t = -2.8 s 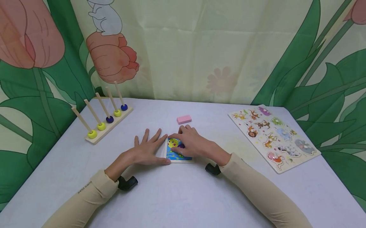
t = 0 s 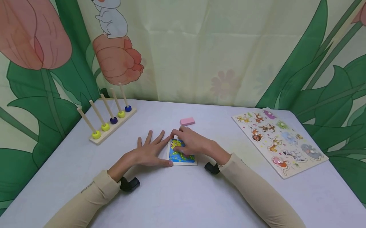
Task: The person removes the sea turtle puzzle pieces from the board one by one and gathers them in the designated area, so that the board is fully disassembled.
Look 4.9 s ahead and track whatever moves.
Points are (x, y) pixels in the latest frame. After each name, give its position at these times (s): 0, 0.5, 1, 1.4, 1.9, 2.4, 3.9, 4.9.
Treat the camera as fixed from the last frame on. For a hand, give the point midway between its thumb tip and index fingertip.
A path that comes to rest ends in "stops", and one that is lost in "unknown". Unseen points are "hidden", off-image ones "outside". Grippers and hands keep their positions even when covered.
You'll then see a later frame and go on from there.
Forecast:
puzzle piece with yellow turtle head: (176, 144) (176, 144) (175, 144) (175, 144) (175, 143) (175, 143) (201, 145) (204, 145)
right hand: (174, 146) (174, 145) (174, 145) (174, 145) (174, 145) (176, 144) (203, 145) (206, 146)

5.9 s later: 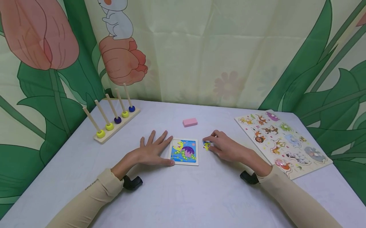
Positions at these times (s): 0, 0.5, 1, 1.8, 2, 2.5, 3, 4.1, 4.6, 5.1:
right hand: (208, 146) (199, 146) (187, 147) (183, 147) (183, 147) (183, 147) (182, 147) (184, 145) stops

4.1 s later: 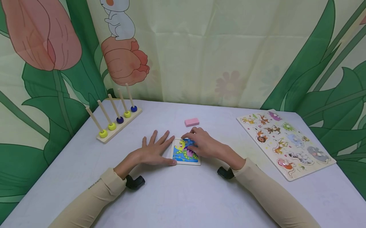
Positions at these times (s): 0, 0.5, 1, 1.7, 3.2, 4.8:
blue puzzle piece with yellow and purple edges: (187, 142) (187, 143) (188, 142) (195, 141) (220, 145) hidden
right hand: (186, 145) (186, 145) (187, 144) (198, 143) (220, 147) (202, 146)

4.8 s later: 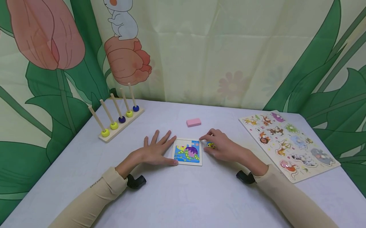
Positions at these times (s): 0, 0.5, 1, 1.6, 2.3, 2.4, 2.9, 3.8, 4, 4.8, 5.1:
blue corner puzzle piece with pink spot: (196, 144) (196, 144) (195, 144) (196, 144) (197, 145) (196, 144) (196, 143) (196, 142) (196, 143) (211, 145) (222, 145)
right hand: (204, 146) (197, 148) (195, 149) (196, 150) (196, 150) (195, 149) (196, 146) (196, 146) (196, 146) (211, 146) (219, 147)

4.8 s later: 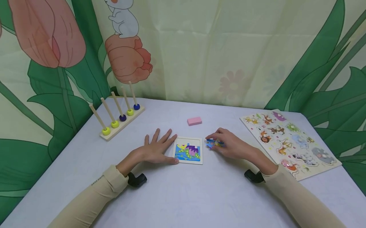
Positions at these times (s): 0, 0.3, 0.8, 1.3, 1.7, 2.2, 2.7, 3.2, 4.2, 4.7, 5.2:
blue corner puzzle piece with pink spot: (211, 144) (222, 144) (231, 146) stops
right hand: (211, 145) (219, 146) (232, 147) (233, 149) (233, 148) (232, 147) (212, 145) (188, 147) (184, 148) stops

